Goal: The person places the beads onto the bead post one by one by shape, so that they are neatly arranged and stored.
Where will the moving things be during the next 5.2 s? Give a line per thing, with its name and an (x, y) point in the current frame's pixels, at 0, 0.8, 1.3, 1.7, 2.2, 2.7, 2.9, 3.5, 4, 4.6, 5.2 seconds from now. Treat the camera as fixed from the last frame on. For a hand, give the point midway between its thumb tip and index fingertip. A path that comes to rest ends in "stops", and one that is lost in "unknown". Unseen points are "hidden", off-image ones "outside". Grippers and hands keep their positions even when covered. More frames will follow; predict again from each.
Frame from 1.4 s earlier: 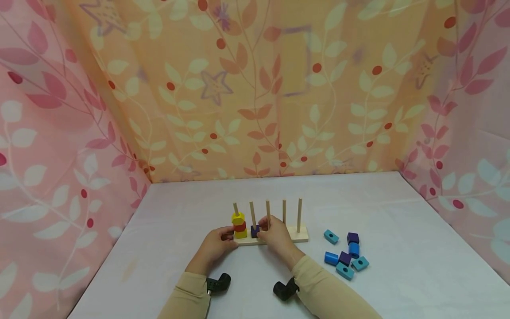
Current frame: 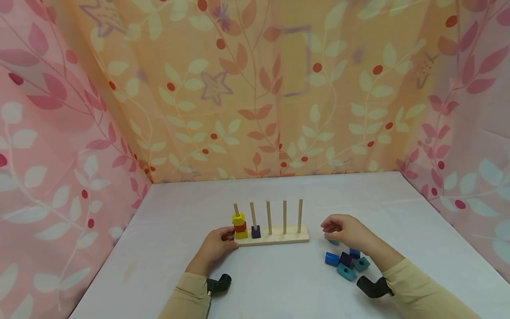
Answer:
purple cube bead: (346, 259) (346, 258) (346, 260) (344, 251) (332, 230) (302, 212) (285, 206) (253, 199) (252, 196) (252, 205) (254, 218)
right hand: (322, 234) (343, 259) (342, 264) (342, 254) (331, 232) (303, 212) (286, 206) (253, 200) (253, 197) (254, 203) (255, 218)

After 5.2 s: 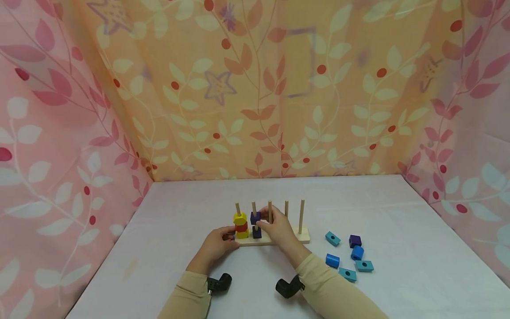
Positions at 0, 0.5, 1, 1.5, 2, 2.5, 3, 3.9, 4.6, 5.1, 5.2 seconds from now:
purple cube bead: (355, 240) (355, 240) (355, 240) (355, 240) (355, 240) (355, 240) (355, 240) (354, 239) (354, 233) (334, 213) (328, 208)
right hand: (256, 218) (258, 227) (257, 225) (264, 219) (285, 218) (326, 217) (349, 230) (352, 240) (353, 237) (332, 214) (327, 210)

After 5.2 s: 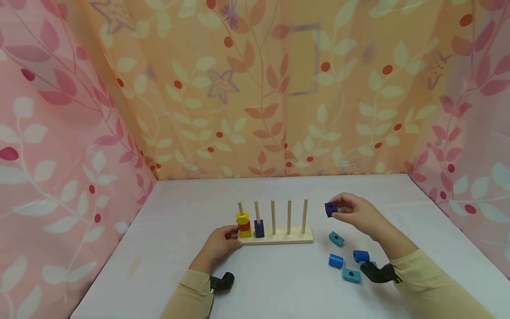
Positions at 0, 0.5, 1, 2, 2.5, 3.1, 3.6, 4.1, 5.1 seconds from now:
purple cube bead: (331, 209) (295, 195) (263, 197) (255, 201) (256, 210) (258, 220) stops
right hand: (331, 210) (294, 198) (262, 200) (254, 200) (257, 208) (259, 220) (259, 221) (262, 218) (312, 223)

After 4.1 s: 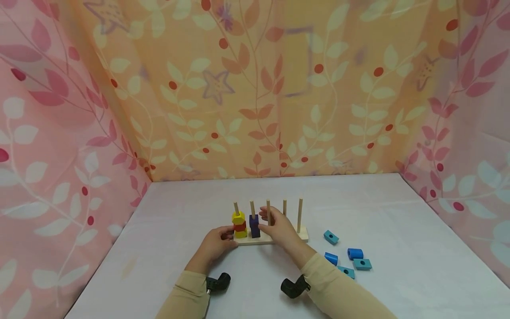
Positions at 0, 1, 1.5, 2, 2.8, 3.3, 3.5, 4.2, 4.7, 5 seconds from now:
blue cylinder bead: (355, 254) (355, 254) (355, 254) (355, 254) (353, 247) (344, 226) (335, 215) (302, 198) (277, 192) (271, 194)
right hand: (258, 218) (307, 222) (332, 228) (351, 248) (351, 251) (343, 231) (332, 220) (298, 204) (274, 195) (267, 197)

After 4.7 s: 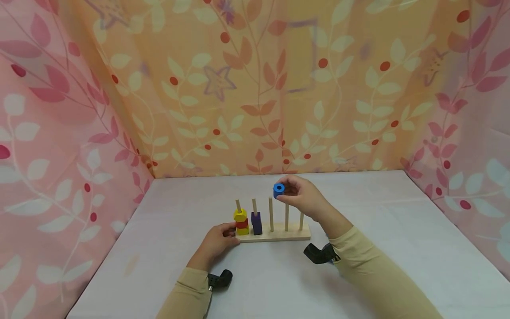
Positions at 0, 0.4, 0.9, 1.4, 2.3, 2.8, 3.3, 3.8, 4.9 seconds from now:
blue cylinder bead: (279, 191) (273, 193) (270, 198) (271, 210) (272, 223) (271, 228) stops
right hand: (276, 194) (269, 195) (269, 196) (272, 207) (273, 225) (273, 224) (287, 219) (316, 234) (328, 253)

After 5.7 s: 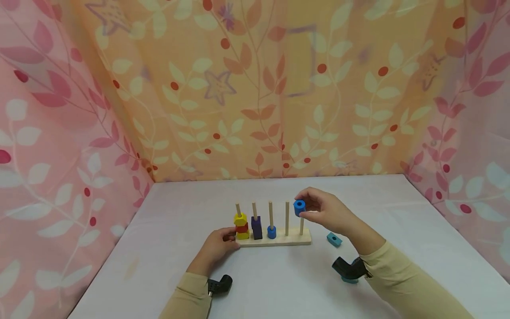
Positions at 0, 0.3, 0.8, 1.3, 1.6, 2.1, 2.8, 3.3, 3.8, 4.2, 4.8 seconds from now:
blue cylinder bead: (300, 207) (280, 197) (273, 195) (271, 195) (270, 202) (271, 213) (272, 223) stops
right hand: (296, 209) (277, 198) (268, 196) (267, 197) (269, 199) (272, 209) (272, 225) (272, 228) (277, 221) (299, 226) (352, 248)

